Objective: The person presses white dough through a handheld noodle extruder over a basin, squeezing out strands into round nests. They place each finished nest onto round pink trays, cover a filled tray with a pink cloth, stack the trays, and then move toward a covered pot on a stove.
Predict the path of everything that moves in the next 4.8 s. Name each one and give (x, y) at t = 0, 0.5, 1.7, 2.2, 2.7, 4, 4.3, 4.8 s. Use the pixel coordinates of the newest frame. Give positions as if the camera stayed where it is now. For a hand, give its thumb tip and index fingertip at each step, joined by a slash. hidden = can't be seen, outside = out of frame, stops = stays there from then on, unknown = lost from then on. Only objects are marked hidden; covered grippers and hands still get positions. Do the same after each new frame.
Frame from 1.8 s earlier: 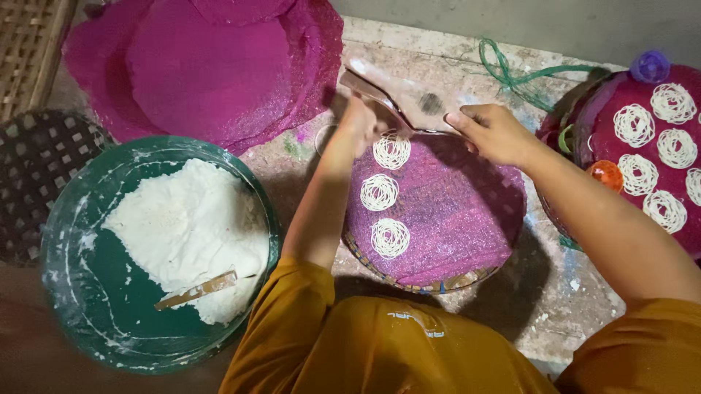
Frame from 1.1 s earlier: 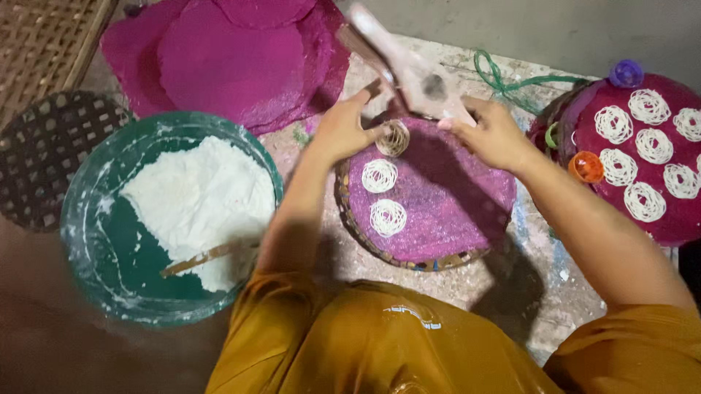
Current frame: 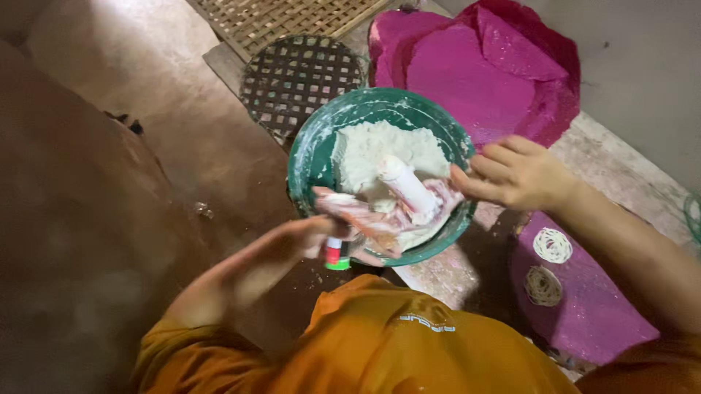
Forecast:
wooden handheld noodle press: (378, 219) (328, 151) (307, 176) (339, 175) (380, 194) (370, 169) (349, 149) (332, 129)
flat wooden dough spatula: (373, 210) (373, 210) hidden (427, 203) hidden (407, 174) (422, 167) (408, 179)
left hand: (356, 245)/(367, 241) (346, 168)/(339, 152) (326, 168)/(292, 147) (354, 185)/(334, 145) (396, 211)/(395, 183) (384, 184)/(383, 135) (363, 164)/(354, 132) (354, 146)/(344, 116)
right hand: (470, 176)/(450, 166) (372, 156)/(377, 136) (375, 215)/(380, 216) (452, 210)/(438, 207) (419, 216)/(406, 197) (448, 190)/(428, 167) (455, 188)/(443, 170) (422, 194)/(412, 169)

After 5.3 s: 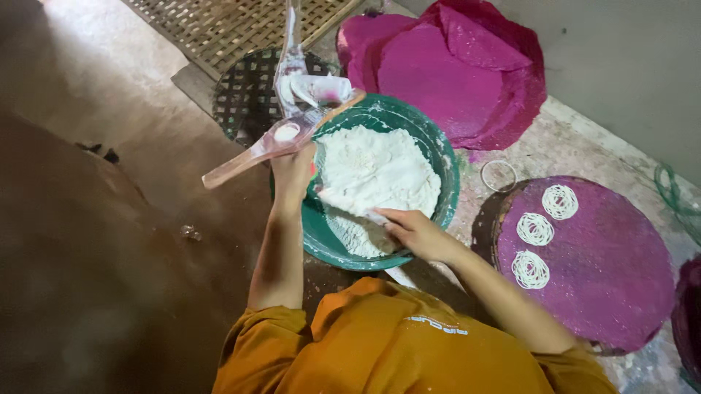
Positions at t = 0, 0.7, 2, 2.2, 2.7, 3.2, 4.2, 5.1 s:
wooden handheld noodle press: (294, 118) (525, 272) (663, 300) (598, 302) (584, 265) (589, 260) (623, 261) (626, 229)
flat wooden dough spatula: (367, 212) (338, 225) stops
round woven tray with pink mesh liner: (583, 265) (583, 265) (570, 255) (576, 253) stops
left hand: (312, 142)/(308, 134) (512, 300)/(521, 273) (523, 193)/(516, 163) (554, 177)/(607, 188) (534, 168)/(543, 183) (536, 166)/(544, 182) (537, 243)/(541, 217) (568, 142)/(578, 163)
right hand: (387, 225)/(372, 207) (610, 326)/(648, 289) (692, 375)/(622, 345) (648, 343)/(587, 352) (611, 302)/(586, 339) (615, 293)/(599, 335) (659, 297)/(626, 320) (652, 259)/(646, 298)

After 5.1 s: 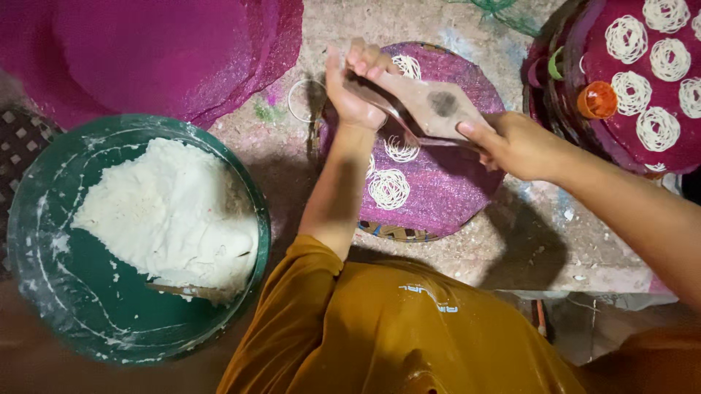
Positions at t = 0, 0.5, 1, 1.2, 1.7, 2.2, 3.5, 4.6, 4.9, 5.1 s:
wooden handheld noodle press: (430, 109) (433, 95) (442, 87) (459, 83) (452, 76) (448, 74) (428, 95) (167, 296) (129, 261) (96, 290)
left hand: (328, 45)/(351, 66) (334, 26)/(358, 43) (377, 86)/(382, 74) (383, 107)/(380, 84) (354, 0)/(377, 29) outside/(378, 27) (436, 128)/(437, 99) (188, 314)/(201, 292) (163, 282)/(149, 271) (134, 292)/(107, 284)
right hand: (463, 127)/(481, 156) (466, 116)/(476, 135) (470, 110)/(475, 134) (492, 106)/(489, 138) (481, 93)/(487, 116) (481, 88)/(486, 112) (477, 175)/(496, 135) (176, 231)/(144, 241) (160, 342)/(62, 312) (121, 320)/(69, 306)

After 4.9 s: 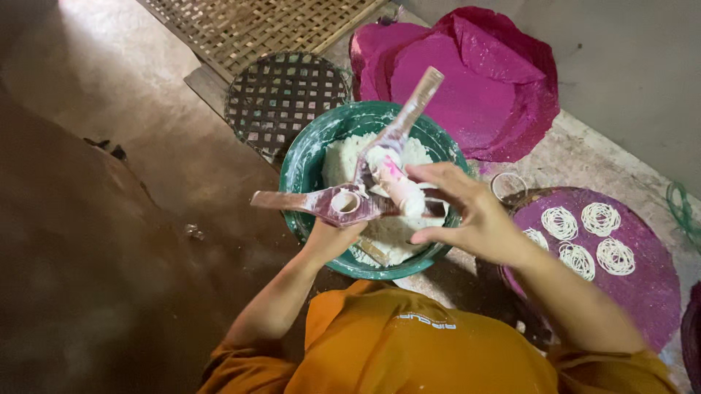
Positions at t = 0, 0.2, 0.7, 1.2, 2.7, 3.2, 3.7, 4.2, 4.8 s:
wooden handheld noodle press: (364, 188) (351, 187) (351, 187) (336, 191) (354, 199) (362, 192) (364, 185) (345, 170) (365, 150)
flat wooden dough spatula: (370, 251) (370, 251) (370, 251) (370, 251) (414, 201) (413, 199) (404, 196) (414, 179) (414, 184)
left hand: (366, 218)/(365, 204) (367, 207)/(359, 189) (368, 200)/(354, 179) (352, 198)/(326, 170) (370, 216)/(356, 183) (374, 213)/(367, 184) (381, 204)/(375, 175) (362, 184)/(347, 152) (381, 173)/(347, 126)
right hand: (419, 241)/(413, 175) (404, 209)/(409, 176) (405, 212)/(406, 197) (395, 214)/(365, 195) (442, 197)/(442, 200) (452, 209)/(446, 202) (465, 205)/(449, 194) (448, 197)/(444, 185) (426, 196)/(421, 173)

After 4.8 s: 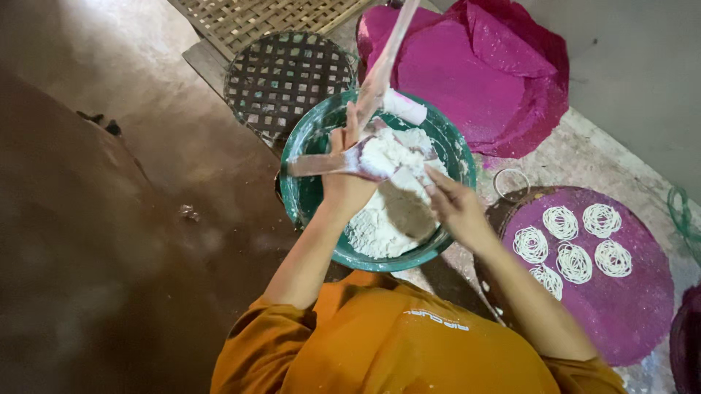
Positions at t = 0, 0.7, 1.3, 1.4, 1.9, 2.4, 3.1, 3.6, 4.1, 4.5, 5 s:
wooden handheld noodle press: (370, 142) (371, 188) (360, 181) (356, 180) (339, 143) (334, 134) (534, 279) (646, 339) outside (699, 350) (627, 328)
flat wooden dough spatula: (418, 178) (399, 185) (379, 193) (375, 194) (384, 188) (430, 182) (414, 198) (403, 209) stops
round woven tray with pink mesh liner: (587, 275) (587, 275) (587, 275) (587, 275) (587, 275) (587, 275) (587, 275) (587, 275) (573, 273) (562, 274) (586, 274)
left hand: (385, 166)/(353, 116) (386, 203)/(386, 163) (378, 203)/(378, 160) (365, 196)/(361, 157) (355, 160)/(343, 129) (343, 143)/(320, 104) (477, 291)/(485, 261) (617, 359)/(622, 328) (504, 274)/(492, 237) (505, 215)/(512, 197) (606, 238)/(644, 224)
right hand: (429, 191)/(426, 168) (413, 212)/(403, 201) (391, 203)/(385, 192) (402, 200)/(398, 192) (408, 209)/(396, 181) (447, 201)/(444, 177) (635, 306)/outside outside outside outside/(658, 364) (676, 386)/(602, 359)

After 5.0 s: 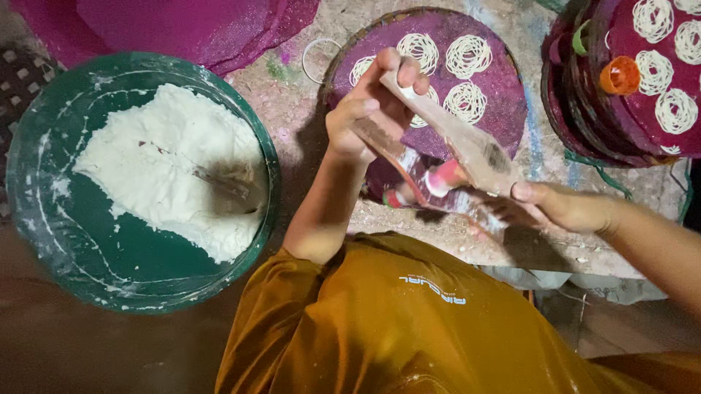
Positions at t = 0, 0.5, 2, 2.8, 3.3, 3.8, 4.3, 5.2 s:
wooden handheld noodle press: (455, 170) (434, 151) (480, 124) (491, 133) (500, 119) (499, 113) (509, 147) (534, 122)
left hand: (372, 105)/(393, 62) (335, 78)/(346, 75) (371, 150)/(380, 122) (412, 41)/(426, 59) (422, 29)/(437, 44) (430, 84)/(448, 101) (435, 41)/(490, 47) (457, 18)/(480, 51)
right hand: (518, 187)/(472, 185) (474, 171)/(475, 206) (526, 158)/(492, 169) (528, 153)/(522, 189) (530, 144)/(529, 173) (530, 140)/(520, 157) (562, 164)/(524, 188) (563, 146)/(560, 181)

